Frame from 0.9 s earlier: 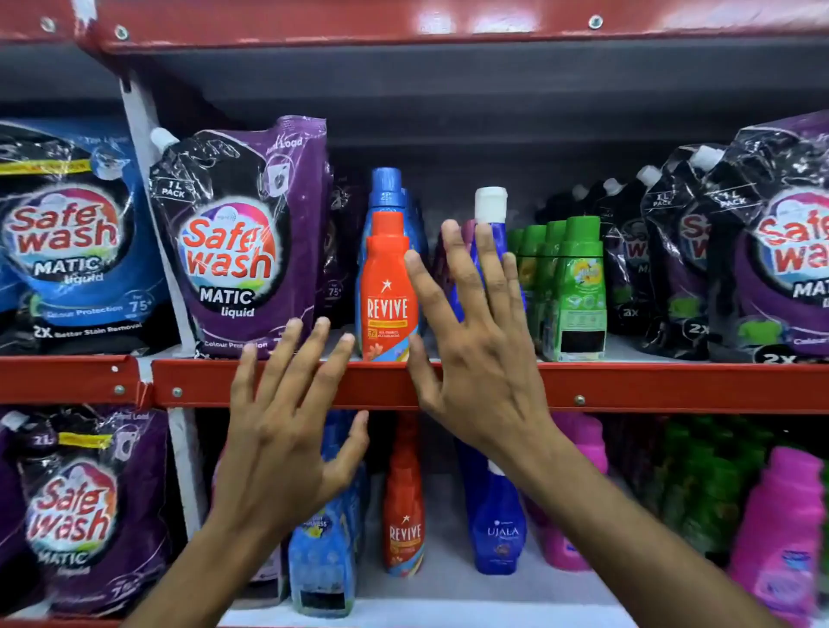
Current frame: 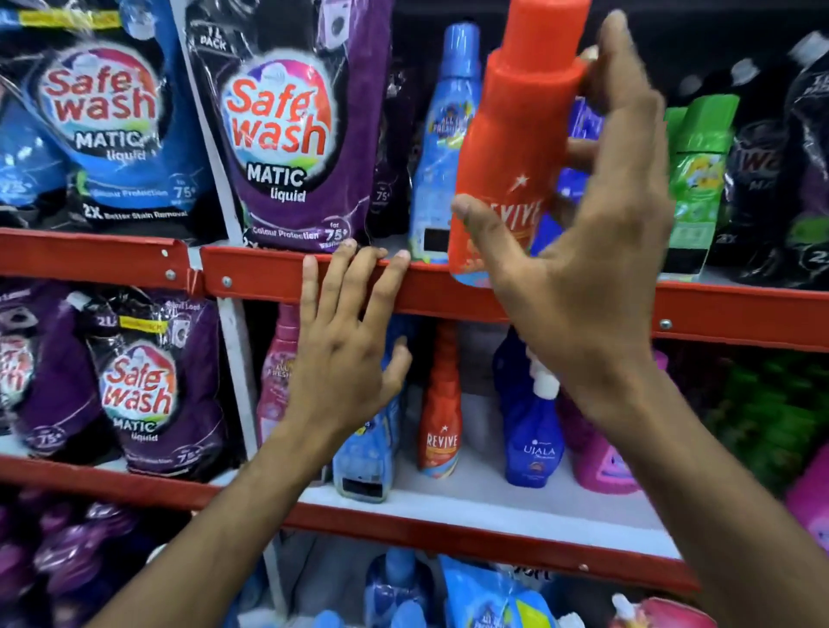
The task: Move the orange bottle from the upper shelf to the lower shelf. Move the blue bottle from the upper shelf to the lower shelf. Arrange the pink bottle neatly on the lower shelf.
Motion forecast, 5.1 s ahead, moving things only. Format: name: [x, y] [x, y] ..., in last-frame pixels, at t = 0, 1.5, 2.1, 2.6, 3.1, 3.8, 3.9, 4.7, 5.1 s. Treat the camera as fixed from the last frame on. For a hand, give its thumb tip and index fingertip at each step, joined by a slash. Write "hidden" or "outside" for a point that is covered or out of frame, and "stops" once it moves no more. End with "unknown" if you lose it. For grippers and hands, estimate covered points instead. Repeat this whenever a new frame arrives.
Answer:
orange Revive bottle: [516, 149] [442, 461] stops
blue Ujala bottle with white cap: [576, 168] [576, 168] [560, 183] [612, 154] [666, 338] [539, 452] [539, 455] [547, 458] [547, 458]
pink Vanish bottle: [813, 499] [813, 499] [813, 499] [813, 499] [813, 499] [813, 499] [813, 499] [813, 499] outside
left hand: [397, 338]/[391, 250] [391, 342]/[391, 252] [496, 346]/[497, 241] [480, 336]/[504, 247] [488, 335]/[499, 257] [493, 340]/[501, 255] [492, 340]/[501, 256] [637, 573]/[657, 494] [605, 603]/[617, 536]
right hand: [472, 183]/[609, 62] [481, 406]/[506, 346] [535, 205]/[635, 111] [568, 181]/[691, 94] [611, 376]/[722, 297] [512, 480]/[561, 433] [511, 481]/[560, 432] [701, 516]/[786, 479] [775, 531]/outside

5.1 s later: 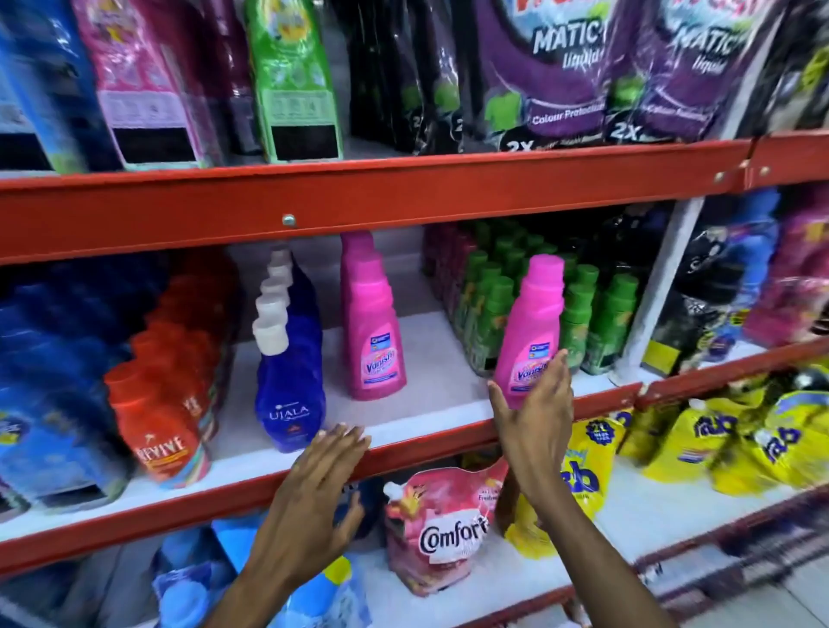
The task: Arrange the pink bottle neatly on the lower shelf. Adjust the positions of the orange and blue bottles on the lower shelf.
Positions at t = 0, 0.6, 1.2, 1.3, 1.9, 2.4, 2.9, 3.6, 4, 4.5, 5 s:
pink Vanish bottle: [531, 330] [428, 340] [384, 344] [383, 348] stops
left hand: [358, 499]/[368, 435] [326, 508]/[346, 452] [310, 510]/[327, 454] [305, 509]/[321, 458] [134, 490]/[126, 457] [161, 475]/[138, 441] [152, 475]/[127, 443] [273, 437]/[255, 405] [272, 437]/[263, 408] [267, 445]/[254, 416] [369, 427]/[362, 409]
right hand: [494, 383]/[563, 358] [393, 395]/[447, 363] [351, 403]/[414, 361] [351, 399]/[426, 353] [208, 462]/[197, 429] [198, 464]/[190, 439] [197, 459]/[185, 435] [323, 417]/[323, 393] [326, 414]/[324, 397] [344, 422]/[338, 403] [424, 403]/[408, 380]

